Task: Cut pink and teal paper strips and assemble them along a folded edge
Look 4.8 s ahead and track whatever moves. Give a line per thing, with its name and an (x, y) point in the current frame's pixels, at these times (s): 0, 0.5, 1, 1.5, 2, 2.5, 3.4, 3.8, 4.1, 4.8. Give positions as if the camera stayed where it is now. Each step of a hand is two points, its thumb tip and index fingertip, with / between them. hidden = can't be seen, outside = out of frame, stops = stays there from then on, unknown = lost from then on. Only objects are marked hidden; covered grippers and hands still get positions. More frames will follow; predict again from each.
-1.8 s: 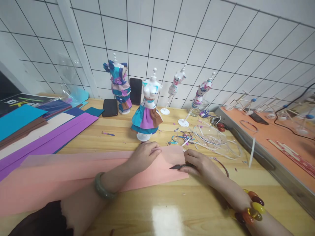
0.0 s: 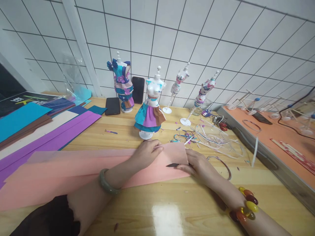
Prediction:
black and yellow thread snips: (177, 165) (176, 165) (174, 166) (172, 167) (171, 166) (170, 167) stops
right hand: (177, 167)/(174, 161) (177, 168)/(172, 163) (174, 168)/(171, 163) (173, 169)/(169, 165) (172, 168)/(169, 164) (170, 170)/(169, 165) (170, 169)/(168, 162) (170, 170)/(167, 164) stops

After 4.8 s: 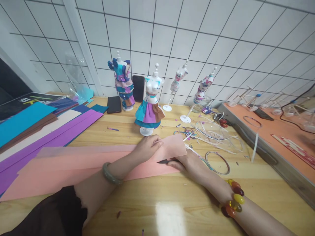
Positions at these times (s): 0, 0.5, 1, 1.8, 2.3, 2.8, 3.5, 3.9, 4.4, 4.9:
pink paper sheet: (100, 162) (99, 170) (102, 172) (97, 167) (95, 163) stops
black and yellow thread snips: (168, 161) (169, 163) (170, 165) (171, 163) (166, 161) (162, 162) (162, 161) (162, 161) (159, 162) (158, 162)
right hand: (169, 163)/(168, 159) (172, 166)/(170, 162) (173, 168)/(168, 158) (174, 165)/(172, 162) (167, 163)/(167, 162) (164, 162)/(164, 163) (164, 161)/(165, 163) (164, 161)/(163, 162) (160, 163)/(161, 163) (159, 163)/(161, 164)

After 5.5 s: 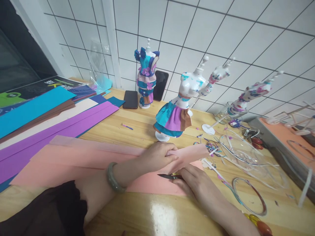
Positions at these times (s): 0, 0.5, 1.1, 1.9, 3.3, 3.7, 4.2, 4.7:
pink paper sheet: (107, 162) (108, 160) (113, 168) (115, 171) (117, 170) stops
black and yellow thread snips: (173, 176) (173, 178) (168, 178) (166, 177) (161, 176) (159, 177) (156, 176) (156, 177)
left hand: (177, 156)/(177, 155) (173, 160)/(174, 149) (155, 161)/(164, 152) stops
right hand: (176, 179)/(175, 179) (175, 182)/(172, 178) (169, 181)/(169, 178) (168, 179)/(168, 177) (162, 177)/(163, 179) (160, 180)/(160, 178) (156, 179)/(160, 179) (155, 181)/(157, 179)

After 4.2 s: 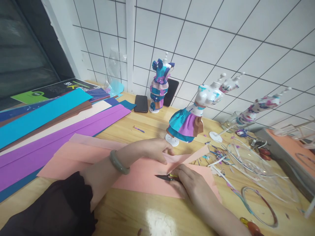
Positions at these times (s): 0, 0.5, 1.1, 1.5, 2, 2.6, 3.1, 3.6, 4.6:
pink paper sheet: (131, 170) (132, 171) (132, 171) (132, 171) (132, 171) (132, 171) (132, 172) (135, 173) (138, 177)
black and yellow thread snips: (170, 178) (169, 179) (167, 177) (165, 179) (162, 176) (171, 183) (187, 193) (187, 191) (172, 182)
left hand: (166, 164)/(174, 157) (166, 164)/(174, 156) (165, 162)/(172, 160) (166, 164)/(173, 159) (169, 162)/(174, 162) (166, 165)/(173, 159) (165, 163)/(172, 153) (147, 154)/(155, 151) (141, 170)/(149, 168)
right hand: (171, 180)/(173, 181) (170, 182)/(170, 181) (167, 179)/(168, 182) (166, 181)/(166, 181) (162, 180)/(163, 178) (171, 187)/(169, 182) (185, 199)/(183, 182) (186, 195)/(188, 194) (171, 186)/(172, 184)

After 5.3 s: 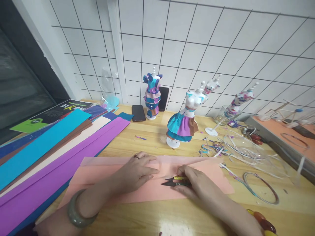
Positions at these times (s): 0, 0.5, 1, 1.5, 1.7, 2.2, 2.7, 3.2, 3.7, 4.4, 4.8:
black and yellow thread snips: (176, 182) (174, 180) (174, 179) (174, 179) (174, 179) (174, 179) (173, 180) (171, 180) stops
left hand: (152, 175)/(159, 174) (150, 174)/(159, 173) (151, 176)/(161, 173) (151, 176)/(161, 173) (151, 176)/(160, 173) (152, 177)/(160, 172) (153, 177)/(161, 170) (152, 178)/(161, 171) (152, 177)/(161, 170) (152, 177)/(161, 169) (151, 175)/(161, 166)
right hand: (176, 185)/(179, 180) (174, 185)/(177, 178) (173, 184)/(177, 179) (171, 183)/(177, 179) (171, 183)/(177, 178) (172, 183)/(177, 179) (171, 185)/(175, 178) (169, 184)/(175, 179) (167, 186)/(172, 180) (168, 184)/(170, 181) (168, 187)/(172, 183)

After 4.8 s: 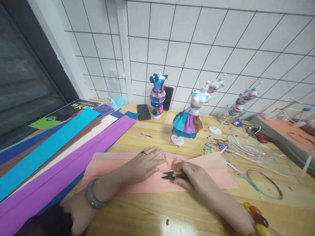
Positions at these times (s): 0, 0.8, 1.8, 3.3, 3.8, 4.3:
black and yellow thread snips: (176, 175) (188, 180) (174, 174) (168, 174) stops
left hand: (158, 169)/(167, 160) (154, 161)/(157, 154) (153, 167)/(157, 162) stops
right hand: (174, 179)/(177, 176) (188, 183)/(188, 185) (175, 179)/(173, 174) (168, 178)/(172, 176) stops

